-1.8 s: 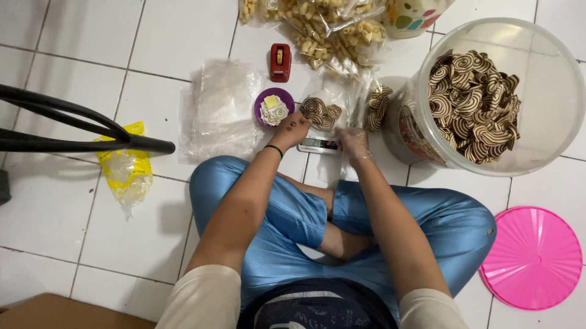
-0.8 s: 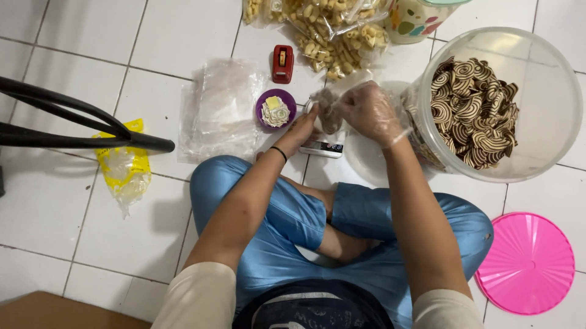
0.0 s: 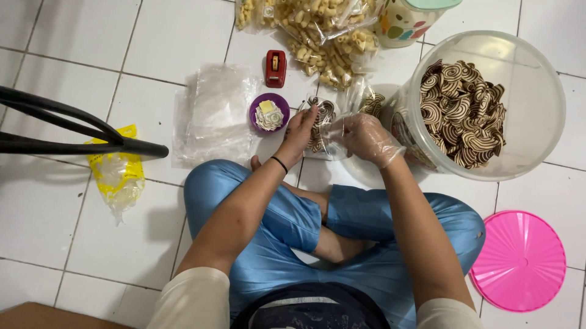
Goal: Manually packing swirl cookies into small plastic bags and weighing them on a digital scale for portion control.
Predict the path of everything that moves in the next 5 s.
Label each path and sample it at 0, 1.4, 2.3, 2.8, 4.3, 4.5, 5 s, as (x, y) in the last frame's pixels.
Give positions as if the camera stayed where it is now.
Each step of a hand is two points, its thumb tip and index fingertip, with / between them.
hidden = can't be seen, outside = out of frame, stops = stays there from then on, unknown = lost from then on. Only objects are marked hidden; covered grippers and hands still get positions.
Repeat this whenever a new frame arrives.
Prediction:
small clear bag of swirl cookies: (321, 126) (355, 124) (369, 115) (352, 114) (325, 129) stops
left hand: (315, 106)/(318, 118) (348, 113)/(355, 112) (360, 102)/(369, 100) (343, 104)/(353, 102) (300, 106)/(307, 116) (300, 103)/(308, 113) (307, 104)/(313, 113)
right hand: (332, 139)/(330, 132) (362, 134)/(369, 136) (478, 107)/(472, 105) (379, 120)/(385, 113) (357, 121)/(358, 134) (336, 135)/(342, 139) (344, 129)/(345, 128)

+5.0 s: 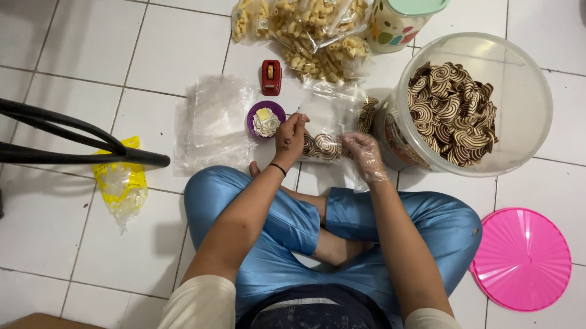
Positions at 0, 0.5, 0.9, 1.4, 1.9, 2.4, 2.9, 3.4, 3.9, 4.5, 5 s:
small clear bag of swirl cookies: (322, 140) (318, 121) (313, 121) (315, 121) (318, 119) (316, 116) (311, 119) (324, 130) (329, 135) stops
left hand: (303, 114)/(309, 123) (291, 108)/(290, 110) (288, 110)/(289, 111) (292, 113)/(292, 114) (300, 118)/(299, 119) (307, 125)/(296, 126) (294, 100)/(309, 113) (310, 113)/(316, 117) (315, 112)/(320, 127) (320, 113)/(325, 125) (320, 115)/(325, 123)
right hand: (340, 137)/(341, 136) (341, 112)/(344, 108) (348, 140)/(347, 135) (342, 172)/(339, 163) (353, 115)/(357, 107) (339, 113)/(348, 106) (311, 144)/(312, 139) (448, 97)/(444, 95) (443, 106)/(435, 95) (442, 96)/(441, 98) (408, 117)/(408, 109)

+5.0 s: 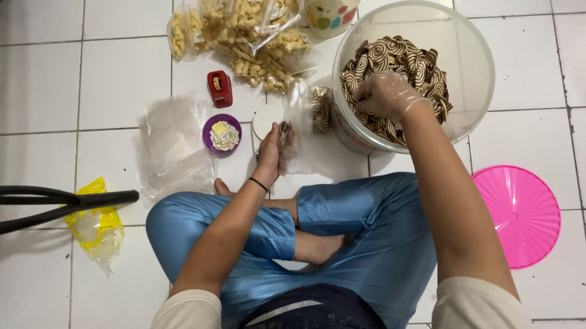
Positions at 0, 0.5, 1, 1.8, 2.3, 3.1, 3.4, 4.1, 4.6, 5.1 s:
small clear bag of swirl cookies: (291, 139) (291, 138) (282, 137) (284, 161) (283, 162) (282, 156) (281, 158) (278, 146) (272, 134) (273, 137)
small swirl cookie piece: hidden (366, 80) (302, 115) (293, 125) (291, 130) (311, 122) (290, 138) hidden hidden hidden
left hand: (274, 123)/(284, 128) (273, 122)/(283, 131) (264, 119)/(271, 130) (286, 129)/(283, 136) (278, 136)/(285, 139) (277, 128)/(282, 138) (278, 128)/(282, 139) (266, 120)/(272, 130) (233, 107)/(243, 111) (237, 123)/(243, 126)
right hand: (358, 109)/(357, 100) (367, 87)/(368, 87) (301, 128)/(309, 123) (286, 132)/(295, 127) (285, 139)/(292, 134) (305, 130)/(315, 121) (297, 147)/(296, 144) (286, 159)/(320, 119) (292, 105)/(286, 105) (311, 130)/(320, 106)

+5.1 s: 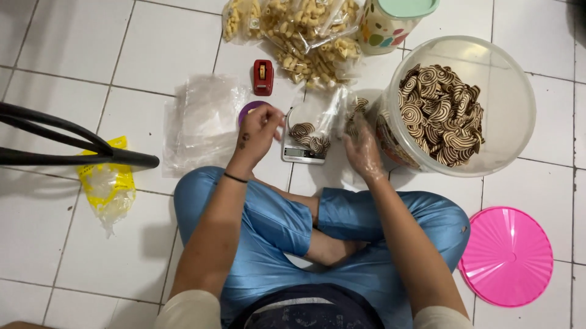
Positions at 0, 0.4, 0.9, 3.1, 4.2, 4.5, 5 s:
left hand: (280, 114)/(284, 118) (295, 140)/(289, 141) (291, 142)/(285, 140) (297, 158)/(297, 146) (291, 133)/(291, 140) (290, 130)/(289, 131) (297, 136)/(293, 146)
right hand: (343, 136)/(356, 116) (330, 141)/(334, 141) (329, 122)/(329, 125) (334, 130)/(334, 128) (345, 147)/(342, 147) (342, 145)/(342, 139) (319, 131)/(320, 129)

